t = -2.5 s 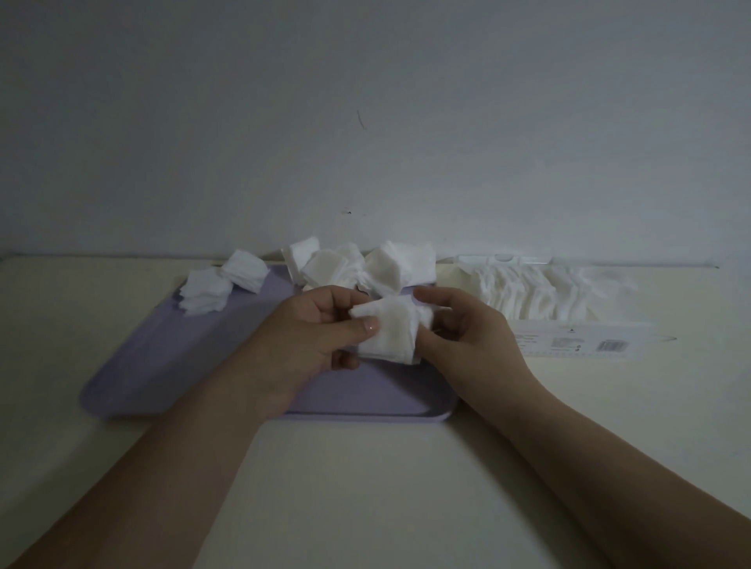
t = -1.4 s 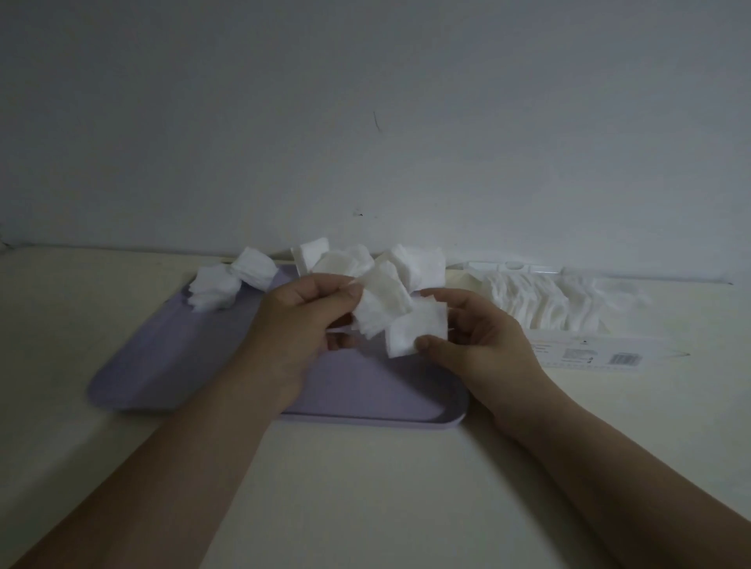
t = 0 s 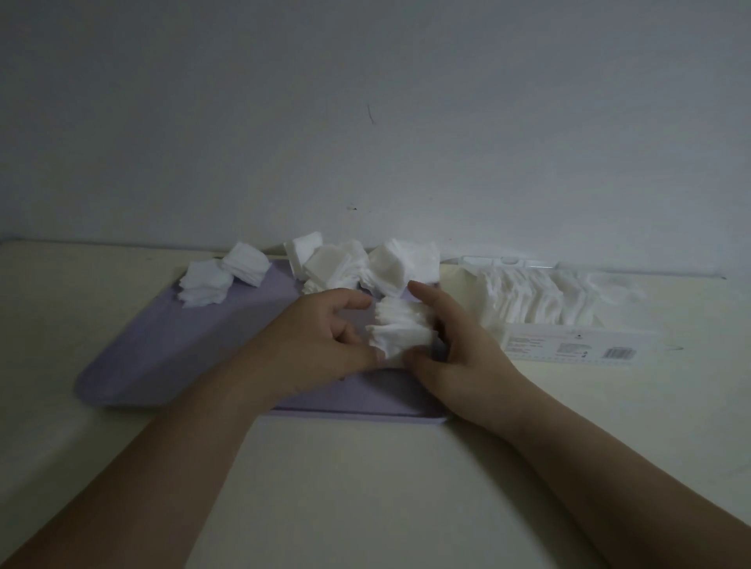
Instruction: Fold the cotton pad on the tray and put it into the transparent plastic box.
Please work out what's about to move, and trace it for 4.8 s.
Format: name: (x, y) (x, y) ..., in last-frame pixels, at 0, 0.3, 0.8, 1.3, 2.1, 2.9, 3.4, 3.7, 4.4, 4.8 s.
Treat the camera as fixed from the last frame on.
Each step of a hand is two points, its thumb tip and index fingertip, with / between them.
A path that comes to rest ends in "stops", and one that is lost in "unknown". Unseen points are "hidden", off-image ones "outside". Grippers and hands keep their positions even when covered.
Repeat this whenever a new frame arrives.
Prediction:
white cotton pad stack: (401, 328) (405, 340) (403, 337) (452, 289) (654, 257) (597, 286) hidden hidden hidden hidden
white cotton pad stack: (245, 263) (245, 263) (245, 263) (245, 263) (245, 263) (245, 263) (245, 263) (245, 263) (269, 292) (360, 333)
white cotton pad stack: (204, 283) (204, 283) (204, 283) (204, 283) (204, 283) (204, 283) (204, 283) (204, 283) (217, 277) (257, 293)
left hand: (386, 355)/(385, 303) (379, 359)/(393, 305) (402, 307)/(393, 316) (445, 300)/(439, 269) (585, 304)/(634, 295) (581, 301)/(565, 313) (548, 301)/(555, 291) (369, 275)/(377, 254) (253, 314)/(262, 295) (330, 339)/(350, 336)
right hand: (416, 355)/(413, 286) (426, 372)/(403, 294) (410, 347)/(409, 281) (459, 302)/(462, 244) (654, 257)/(666, 273) (600, 298)/(615, 298) (604, 272)/(601, 271) (447, 303)/(438, 288) (308, 307)/(308, 272) (362, 333)/(362, 305)

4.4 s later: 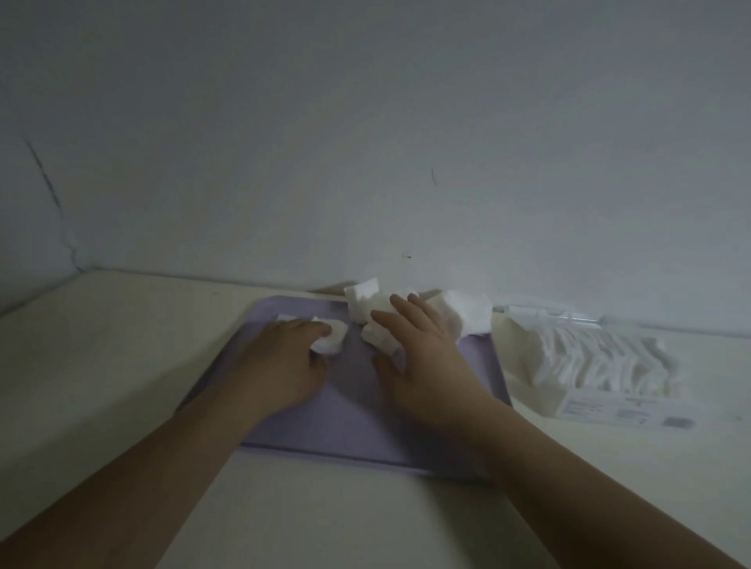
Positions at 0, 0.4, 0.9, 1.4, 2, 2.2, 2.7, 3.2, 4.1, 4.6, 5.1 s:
white cotton pad stack: (331, 336) (424, 387) (448, 385) (454, 378) (452, 394) (449, 380) (462, 369) (469, 369) (443, 372) (446, 388) (440, 395)
white cotton pad stack: (286, 320) (327, 341) (393, 375) (397, 381) (403, 389) (405, 392) (408, 379) (395, 371) (428, 383) hidden hidden
left hand: (320, 359)/(324, 339) (399, 393)/(413, 388) (392, 388)/(410, 336) (425, 377)/(433, 347) (429, 379)/(432, 355) (392, 356)/(405, 340) (412, 376)/(384, 387) (384, 367)/(393, 344) (427, 398)/(417, 352) (445, 422)/(441, 387) (441, 408)/(434, 393)
right hand: (377, 360)/(375, 323) (430, 390)/(427, 360) (458, 390)/(457, 368) (463, 373)/(449, 347) (452, 382)/(445, 348) (450, 385)/(452, 372) (464, 376)/(471, 373) (472, 382)/(470, 365) (443, 408)/(442, 372) (445, 435)/(445, 348) (444, 395)/(441, 352)

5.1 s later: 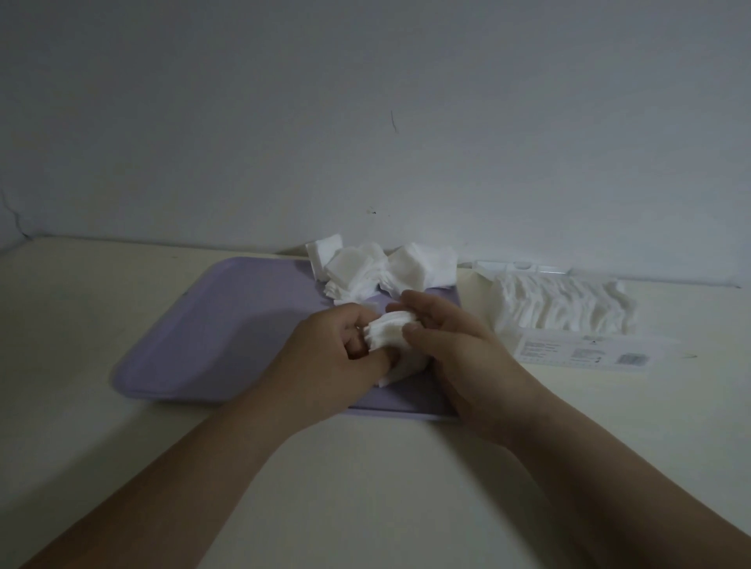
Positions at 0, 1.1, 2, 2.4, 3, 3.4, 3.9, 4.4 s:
white cotton pad stack: (395, 340) (575, 281) hidden hidden hidden hidden hidden hidden
white cotton pad stack: hidden (348, 331) (348, 331) (348, 331) (358, 331) (382, 340) (385, 342) (418, 326)
left hand: (395, 351)/(388, 338) (518, 303)/(521, 289) (521, 309)/(511, 305) (491, 316)/(504, 315) (375, 339)/(348, 331) (379, 361)/(381, 311) (375, 339)/(377, 332) (372, 352)/(373, 312)
right hand: (398, 338)/(399, 299) (565, 279)/(585, 309) (514, 313)/(538, 321) (514, 270)/(523, 291) (412, 343)/(415, 356) (394, 352)/(399, 318) (415, 344)/(387, 302) (430, 327)/(427, 329)

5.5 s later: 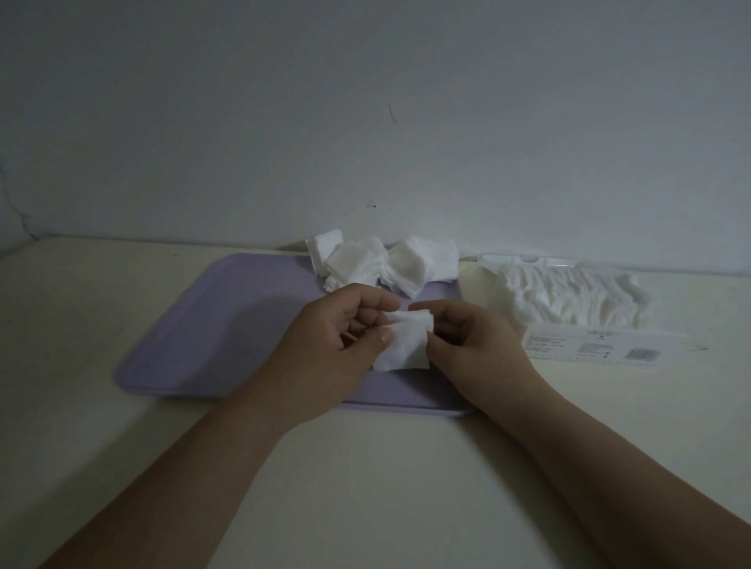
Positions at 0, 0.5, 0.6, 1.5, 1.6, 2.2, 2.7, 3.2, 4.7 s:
white cotton pad stack: (408, 338) (398, 344) (397, 344) (396, 331) (397, 331) (416, 323) (415, 324) (417, 327) (409, 335)
left hand: (386, 333)/(398, 309) (383, 332)/(389, 311) (382, 333)/(387, 310) (399, 346)/(399, 330) (399, 347)/(392, 336) (403, 341)/(386, 297) (400, 338)/(393, 305) (401, 334)/(402, 322) (395, 328)/(393, 328)
right hand: (423, 336)/(413, 316) (410, 343)/(398, 326) (405, 346)/(401, 329) (421, 325)/(404, 293) (423, 320)/(404, 298) (425, 311)/(416, 290) (423, 312)/(416, 290) (423, 315)/(416, 297) (406, 322)/(409, 298)

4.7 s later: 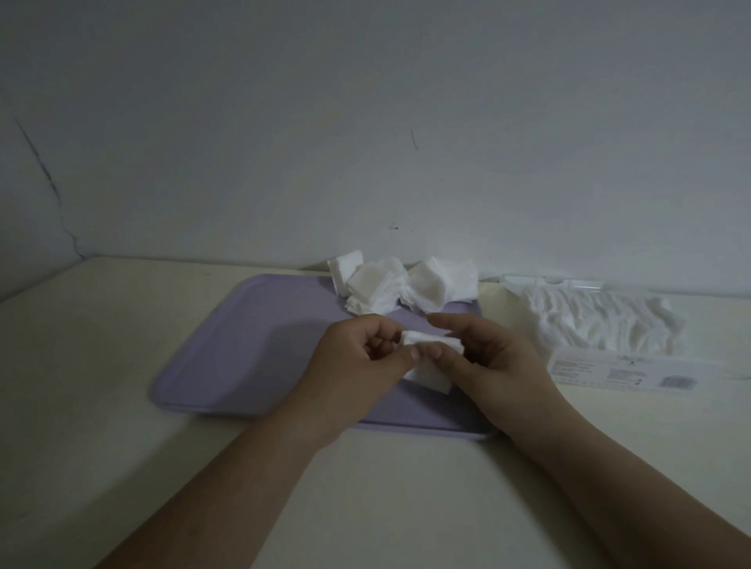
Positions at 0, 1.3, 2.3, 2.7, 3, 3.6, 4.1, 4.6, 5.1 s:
white cotton pad stack: (431, 357) (444, 341) (428, 349) (417, 354) (405, 356) (422, 352) (430, 345) (427, 343) (420, 352)
white cotton pad stack: (345, 270) (345, 270) (345, 270) (345, 270) (345, 270) (340, 303) (362, 321) (418, 376) (413, 373)
white cotton pad stack: (372, 282) (354, 276) (418, 364) (415, 366) (403, 359) (420, 356) (427, 349) (426, 348) (420, 356)
left hand: (417, 350)/(414, 349) (348, 292)/(346, 272) (415, 372)/(408, 349) (422, 382)/(406, 337) (409, 375)/(407, 355) (353, 335)/(350, 318) (360, 328)/(349, 307) (412, 378)/(409, 353) (410, 375)/(396, 357)
right hand: (428, 344)/(431, 320) (448, 337)/(458, 353) (440, 355)/(421, 345) (419, 375)/(415, 355) (428, 374)/(399, 319) (430, 361)/(422, 321) (430, 352)/(435, 311) (430, 363)/(427, 340) (428, 377)/(420, 350)

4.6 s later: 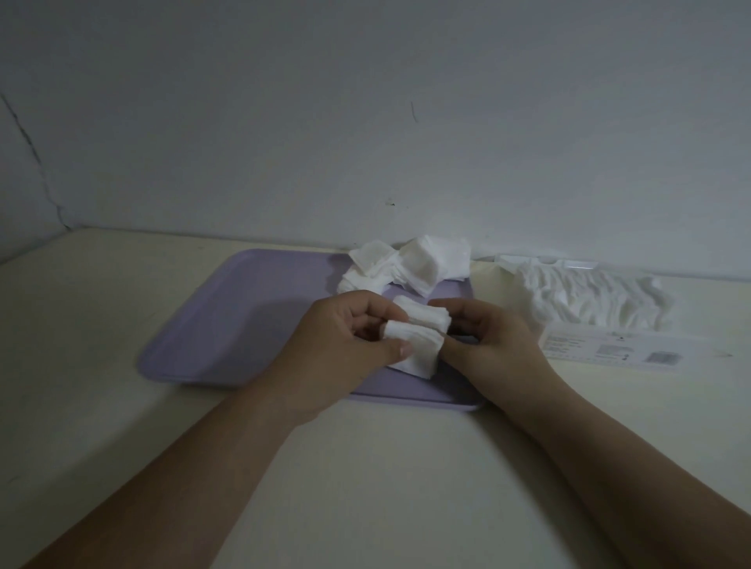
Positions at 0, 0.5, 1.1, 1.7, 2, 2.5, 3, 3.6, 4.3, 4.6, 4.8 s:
white cotton pad stack: (422, 317) (415, 325) (404, 333) (424, 321) (486, 274) (626, 273) (599, 294) hidden hidden hidden hidden
white cotton pad stack: (413, 347) (408, 345) (402, 346) (426, 331) (497, 281) hidden hidden hidden hidden hidden hidden
white cotton pad stack: (421, 321) (415, 329) (404, 337) (424, 325) (485, 278) hidden hidden hidden hidden hidden hidden
left hand: (407, 351)/(404, 326) (405, 347)/(392, 330) (406, 347)/(396, 327) (417, 332)/(417, 304) (473, 282)/(482, 269) (572, 308)/(578, 291) (576, 332)/(578, 315) (568, 321)/(563, 308) (455, 262)/(458, 245) (462, 288)/(455, 225) (462, 293)/(459, 249)
right hand: (425, 337)/(423, 314) (423, 349)/(415, 323) (428, 346)/(404, 293) (422, 327)/(427, 309) (494, 280)/(499, 273) (611, 283)/(627, 293) (595, 312)/(618, 310) (586, 309)/(612, 320) (510, 268)/(505, 278) (482, 312)/(480, 249) (475, 328)/(487, 262)

